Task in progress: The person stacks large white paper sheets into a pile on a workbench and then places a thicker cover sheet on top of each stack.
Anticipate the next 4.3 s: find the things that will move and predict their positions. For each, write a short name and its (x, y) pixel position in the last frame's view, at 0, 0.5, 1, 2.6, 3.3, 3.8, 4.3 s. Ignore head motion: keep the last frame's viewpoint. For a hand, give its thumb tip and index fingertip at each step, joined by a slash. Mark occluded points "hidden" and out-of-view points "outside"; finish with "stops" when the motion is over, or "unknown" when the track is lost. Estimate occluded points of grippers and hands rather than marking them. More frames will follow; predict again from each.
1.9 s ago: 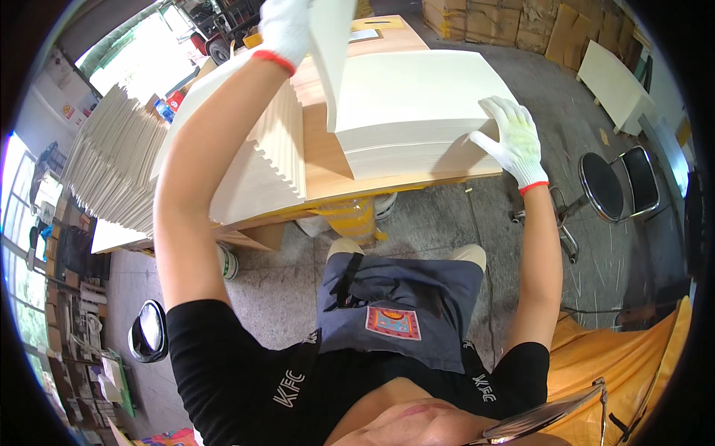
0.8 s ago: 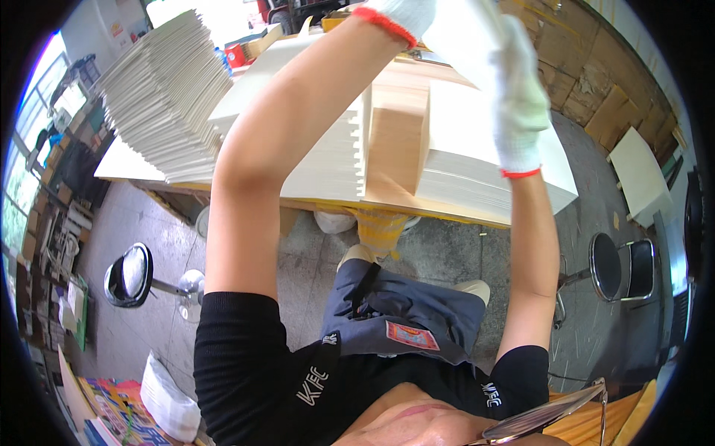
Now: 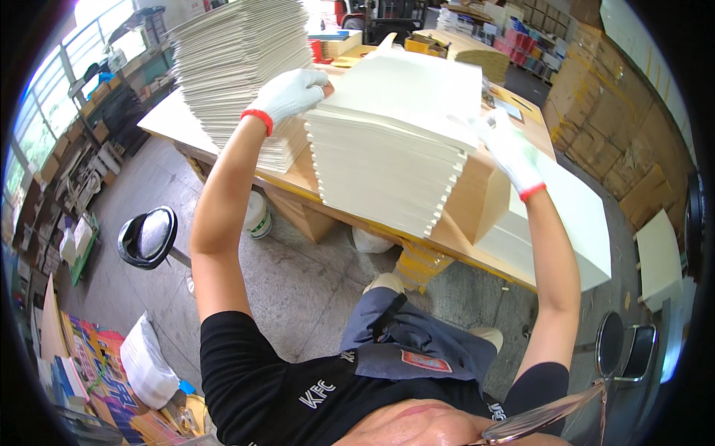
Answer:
bundle of large white paper sheets: (402, 91) (394, 94) (400, 97) (420, 87) stops
left hand: (331, 98)/(329, 88) (315, 122)/(316, 103) (313, 120)/(311, 105) (370, 104)/(384, 78) (579, 237)/(583, 235) (584, 240)/(589, 241) (585, 251)/(591, 240)
right hand: (473, 122)/(477, 120) (453, 149)/(447, 123) (452, 148)/(445, 126) (459, 183)/(469, 148) (599, 256)/(603, 262) (611, 244)/(599, 255) (614, 251)/(602, 255)

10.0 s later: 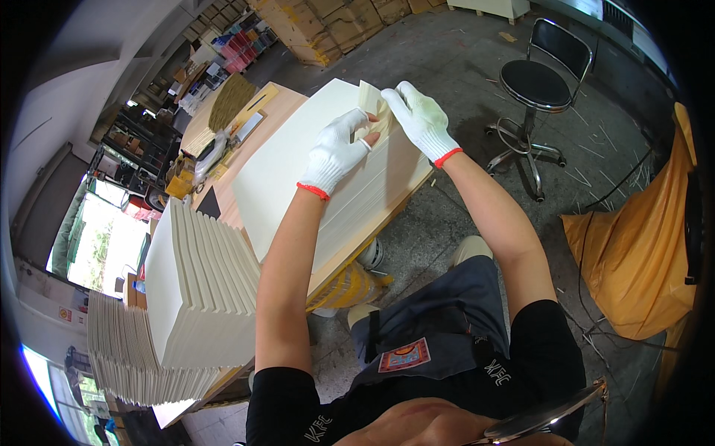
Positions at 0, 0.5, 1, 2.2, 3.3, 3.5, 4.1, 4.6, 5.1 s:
left hand: (372, 135)/(373, 122) (377, 138)/(371, 122) (359, 126)/(366, 107) (368, 131)/(372, 119) (376, 134)/(373, 124) (371, 131)/(371, 119) (370, 133)/(373, 117) (380, 141)/(372, 124) (373, 140)/(375, 120)
right hand: (386, 93)/(398, 102) (386, 94)/(397, 102) (396, 112)/(414, 112) (387, 90)/(401, 106) stops

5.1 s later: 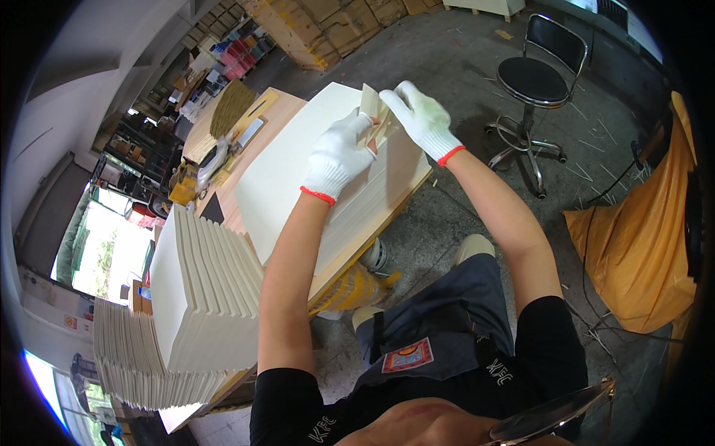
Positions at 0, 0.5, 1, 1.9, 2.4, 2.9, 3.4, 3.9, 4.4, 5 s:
bundle of large white paper sheets: (298, 159) (301, 164) (291, 106) (179, 196) (196, 157) (136, 246) (170, 284) stops
left hand: (373, 142)/(374, 122) (364, 145)/(360, 103) (293, 125)/(287, 114) (127, 216)/(125, 210) (107, 246)/(61, 226) (124, 341)/(117, 327) (176, 359)/(163, 339) (176, 356)/(167, 348) (176, 357)/(166, 347) (175, 365)/(165, 356)
right hand: (385, 96)/(399, 103) (382, 173)/(374, 135) (382, 167)/(367, 135) (251, 271)/(238, 218) (174, 157)/(166, 104) (145, 242)/(153, 231) (194, 299)/(187, 270) (196, 303)/(184, 284) (196, 302)/(188, 284) (206, 307)/(187, 297)

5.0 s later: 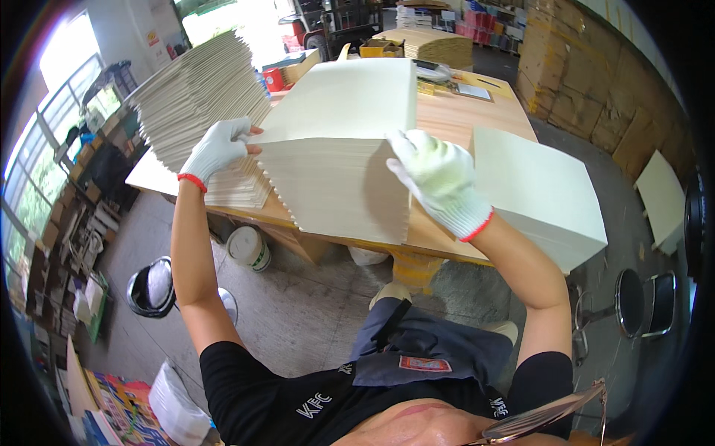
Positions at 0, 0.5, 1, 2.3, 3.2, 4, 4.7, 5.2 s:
left hand: (255, 154)/(254, 136) (498, 214)/(515, 201) (572, 211)/(576, 209) (576, 225)/(583, 213) stops
right hand: (395, 163)/(396, 136) (550, 207)/(563, 189) (597, 220)/(602, 224) (607, 217)/(595, 226) stops

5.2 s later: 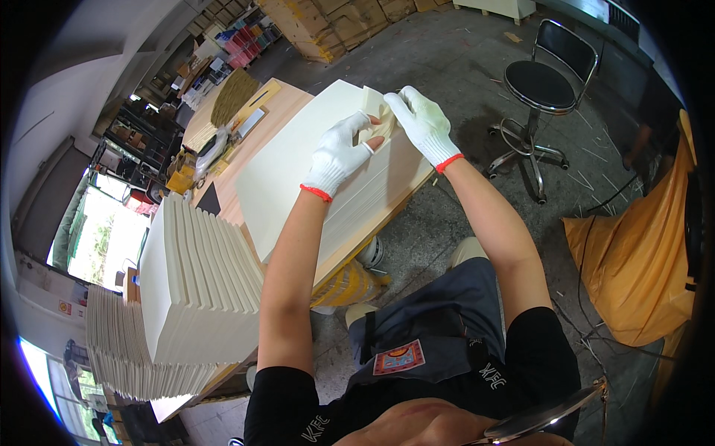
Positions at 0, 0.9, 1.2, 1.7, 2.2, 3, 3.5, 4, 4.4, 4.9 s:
left hand: (378, 138)/(372, 123) (363, 128)/(373, 121) (373, 136)/(373, 119) (377, 137)/(373, 123) (372, 132)/(375, 114) (372, 129)/(377, 118) (380, 139)/(376, 121) (374, 136)/(379, 115) (381, 142)/(373, 126) (380, 140)/(375, 117)
right hand: (388, 97)/(400, 108) (388, 93)/(400, 106) (392, 92)/(401, 110) (391, 94)/(402, 110) (391, 93)/(401, 110) (389, 95)/(401, 111) (390, 95)/(404, 112) (389, 95)/(401, 111) (390, 96)/(403, 111) (410, 94)/(424, 114)

